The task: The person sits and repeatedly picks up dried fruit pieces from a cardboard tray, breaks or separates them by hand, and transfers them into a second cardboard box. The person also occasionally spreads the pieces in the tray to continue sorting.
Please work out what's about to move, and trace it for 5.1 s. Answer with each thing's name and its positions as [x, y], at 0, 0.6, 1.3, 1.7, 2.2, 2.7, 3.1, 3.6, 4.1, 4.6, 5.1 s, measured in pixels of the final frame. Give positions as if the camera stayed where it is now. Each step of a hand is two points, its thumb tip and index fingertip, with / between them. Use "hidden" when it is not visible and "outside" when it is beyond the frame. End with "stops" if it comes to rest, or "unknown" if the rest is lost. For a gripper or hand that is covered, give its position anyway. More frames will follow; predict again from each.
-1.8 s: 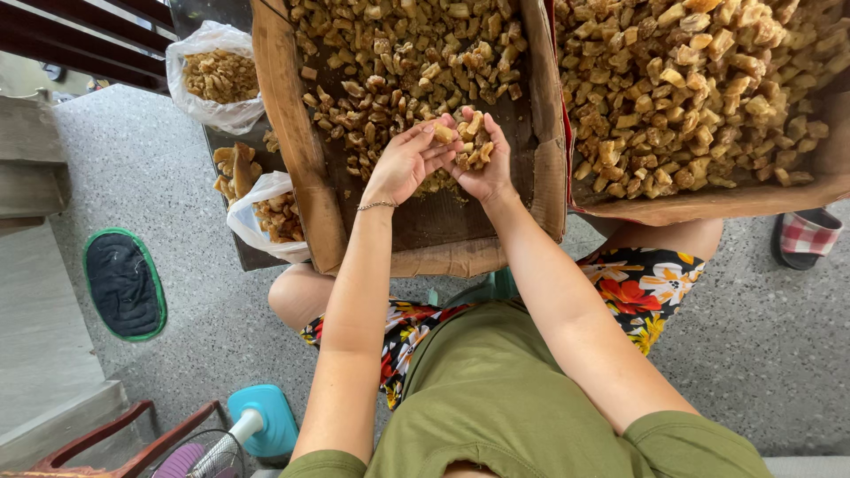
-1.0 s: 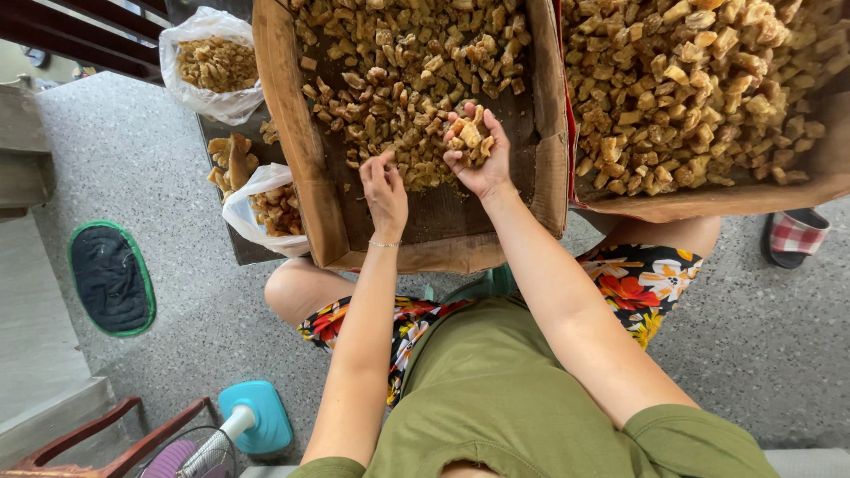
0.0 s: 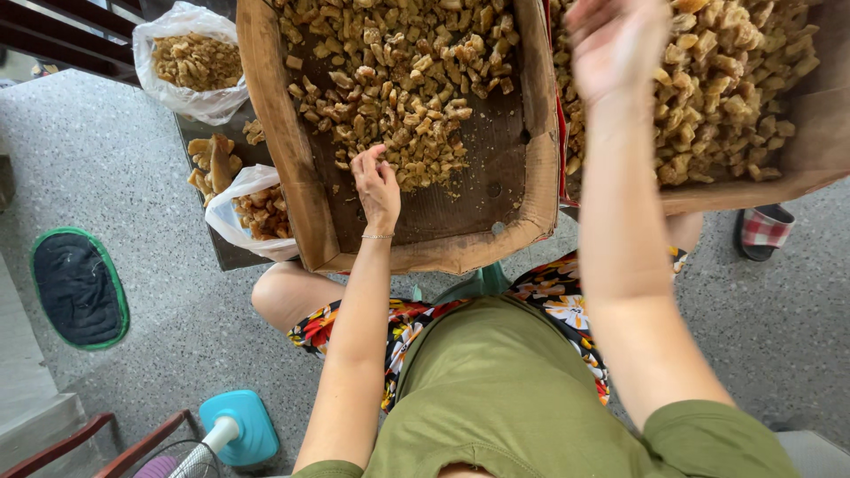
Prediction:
handful of dried fruit pieces: hidden hidden hidden [417, 128] [442, 134] [429, 151] [428, 141] [422, 146] [421, 142] [421, 144] [436, 152]
left hand: [381, 163]/[380, 146] [487, 95]/[476, 31] [440, 92]/[440, 79] [406, 93]/[433, 103] [376, 114]/[384, 108] [377, 126]/[380, 112] [381, 123]/[381, 105] [421, 148]/[410, 127] [400, 143]/[400, 123] [403, 142]/[396, 122] [390, 140]/[390, 119]
right hand: outside [522, 116]/[513, 121] [503, 108]/[499, 114] [454, 97]/[430, 105] [470, 105]/[447, 111] [437, 130]/[423, 127] [438, 126]/[417, 117] [433, 128]/[420, 115] [437, 125]/[428, 122] [429, 138]/[438, 130] [437, 124]/[422, 128]

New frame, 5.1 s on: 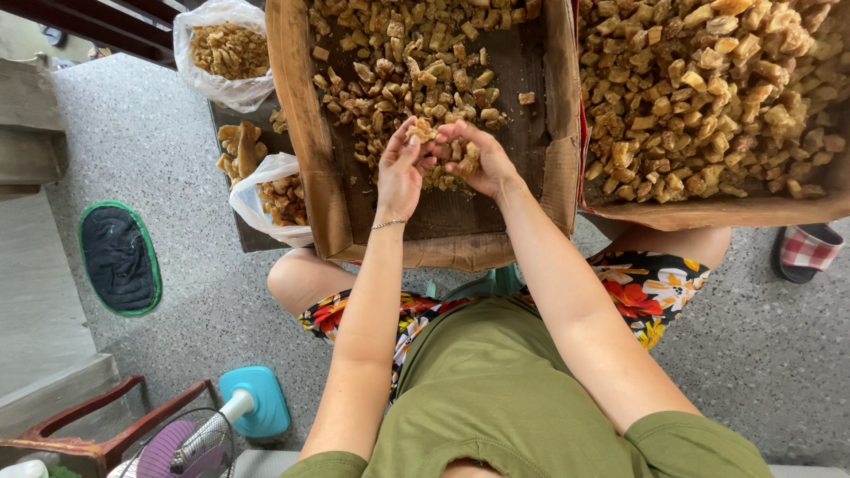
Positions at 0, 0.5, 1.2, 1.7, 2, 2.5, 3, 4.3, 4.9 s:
handful of dried fruit pieces: [458, 153] [460, 149] [452, 154] [462, 145] [462, 151] [498, 130] [505, 124] [483, 128] [488, 127]
left hand: [413, 138]/[414, 117] [409, 138]/[422, 130] [432, 140]/[429, 133] [416, 132]/[432, 132] [439, 128]/[454, 117] [379, 117]/[377, 106] [457, 144]/[458, 113] [459, 116]/[460, 89] [426, 144]/[433, 123]
right hand: [461, 125]/[445, 128] [460, 135]/[458, 130] [446, 137]/[446, 133] [477, 114]/[457, 114] [479, 107]/[445, 113] [511, 102]/[499, 101] [530, 96]/[513, 97] [513, 99]/[480, 94] [523, 94]/[487, 94]

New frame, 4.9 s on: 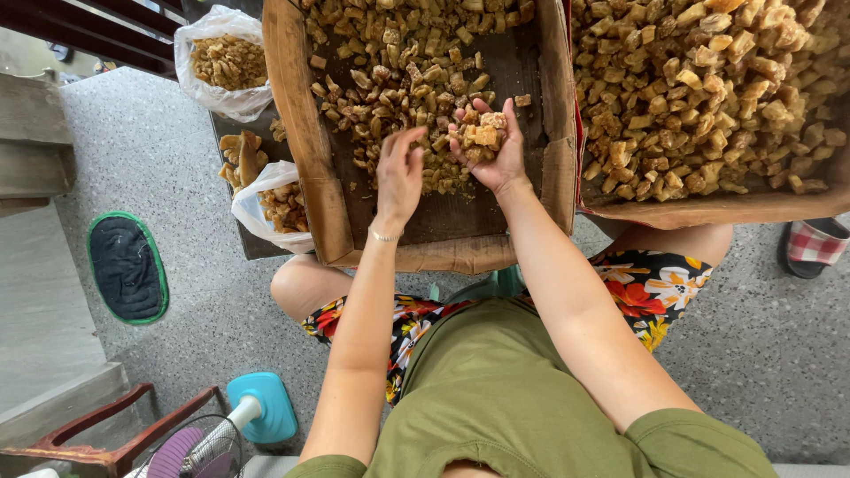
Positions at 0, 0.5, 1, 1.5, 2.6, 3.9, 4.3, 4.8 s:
handful of dried fruit pieces: [479, 133] [574, 30] hidden hidden hidden hidden hidden hidden
handful of dried fruit pieces: hidden hidden hidden hidden hidden [455, 160] [512, 148] [506, 141]
left hand: [419, 152]/[425, 130] [387, 174]/[387, 156] [390, 173]/[372, 150] [403, 178]/[387, 154] [400, 152]/[401, 133] [440, 163]/[441, 138] [439, 142]/[446, 122] [439, 140]/[436, 122]
right hand: [513, 100]/[477, 101] [606, 8]/[555, 7] unknown

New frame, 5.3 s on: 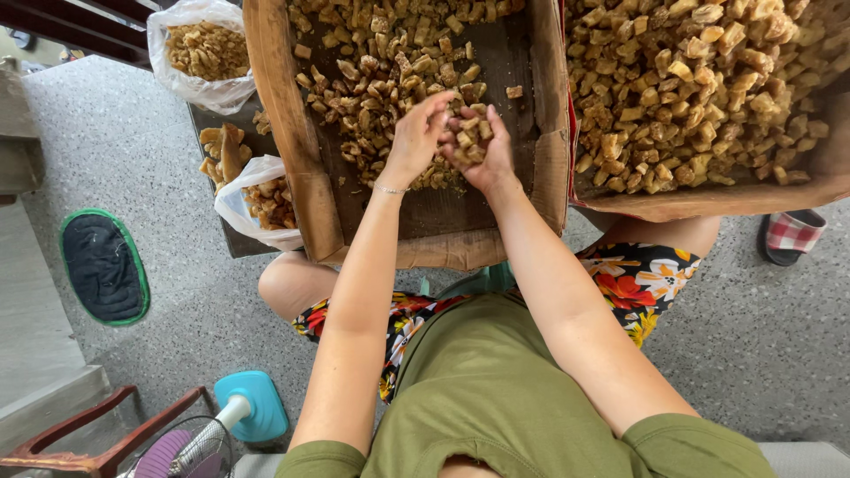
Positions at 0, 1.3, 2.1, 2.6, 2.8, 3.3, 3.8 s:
handful of dried fruit pieces: [470, 138] [474, 132] [559, 35] [529, 92] [477, 141] [486, 159] [481, 126]
left hand: [442, 115]/[449, 96] [458, 112]/[472, 102] [479, 138]/[488, 108] [470, 128]/[473, 117] [462, 95]/[467, 89] [501, 95]/[510, 85] [461, 99]/[461, 89]
right hand: [494, 108]/[467, 113] [503, 105]/[469, 100] [584, 4]/[560, 9] [546, 63]/[531, 65] [487, 107]/[479, 116] [494, 135]/[483, 140] [503, 99]/[478, 96]

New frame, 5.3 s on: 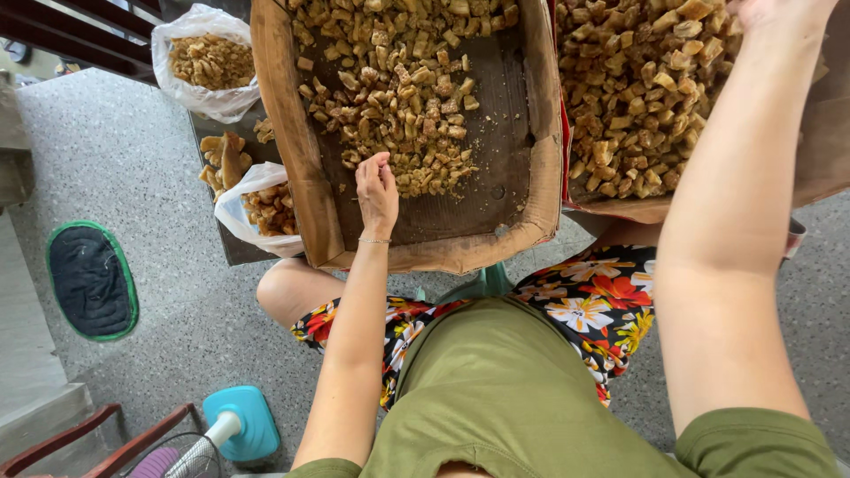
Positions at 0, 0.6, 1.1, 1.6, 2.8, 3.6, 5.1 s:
handful of dried fruit pieces: hidden hidden hidden [505, 126] [483, 121] [497, 118] [529, 41]
left hand: [385, 167]/[384, 155] [426, 126]/[424, 103] [442, 129]/[437, 100] [455, 115]/[463, 95] [452, 121]/[470, 103] [443, 105]/[453, 72] [471, 150]/[479, 135]

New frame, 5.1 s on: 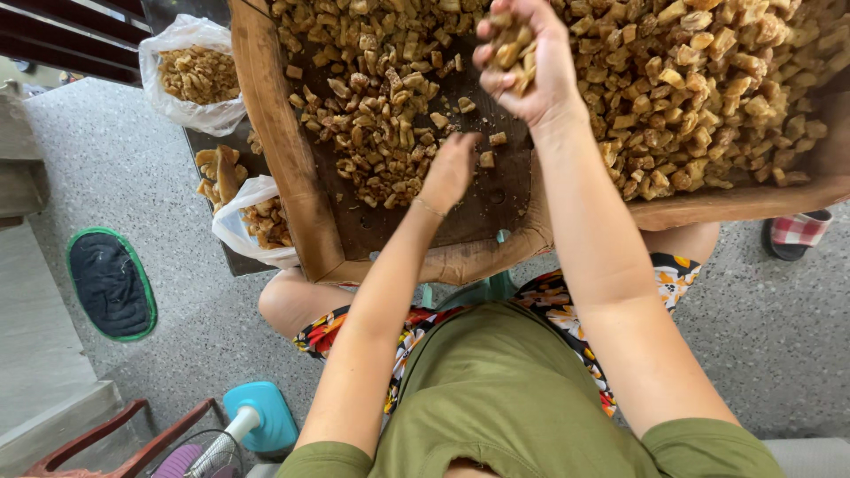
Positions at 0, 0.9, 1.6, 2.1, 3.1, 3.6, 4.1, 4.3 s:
handful of dried fruit pieces: [513, 50] [512, 101] [501, 103] [449, 149] hidden hidden hidden hidden
dried fruit piece: hidden hidden hidden hidden hidden hidden [386, 149] [436, 145]
left hand: [466, 156]/[474, 139] [450, 130]/[448, 119] [428, 121]/[424, 112] [421, 165]/[432, 117] [392, 168]/[389, 157] [422, 147]/[422, 137] [394, 155]/[390, 143] [421, 157]/[421, 134]
right hand: [516, 4]/[500, 21] [530, 58]/[514, 70] [532, 62]/[494, 54] [469, 115]/[438, 110] outside [445, 152]/[435, 134] [460, 125]/[455, 118] [465, 120]/[450, 128]

